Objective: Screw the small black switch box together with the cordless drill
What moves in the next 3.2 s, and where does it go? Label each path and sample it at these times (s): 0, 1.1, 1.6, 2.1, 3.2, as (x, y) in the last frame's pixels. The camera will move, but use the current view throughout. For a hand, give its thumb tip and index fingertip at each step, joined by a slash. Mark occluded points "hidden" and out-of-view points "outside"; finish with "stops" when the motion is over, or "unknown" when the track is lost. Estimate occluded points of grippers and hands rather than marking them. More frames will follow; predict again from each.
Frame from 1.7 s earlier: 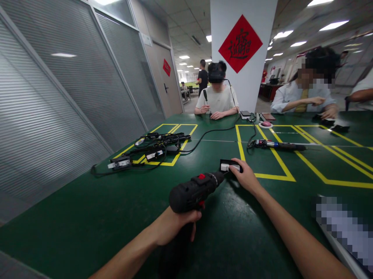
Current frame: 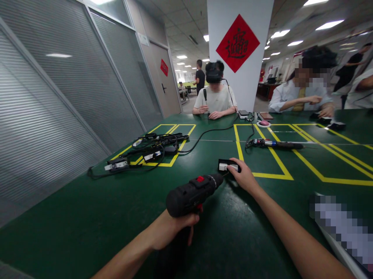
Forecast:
left hand: (200, 218)/(203, 213) (203, 217)/(204, 212) (203, 217)/(204, 215) (201, 217)/(200, 222) (203, 215)/(202, 216)

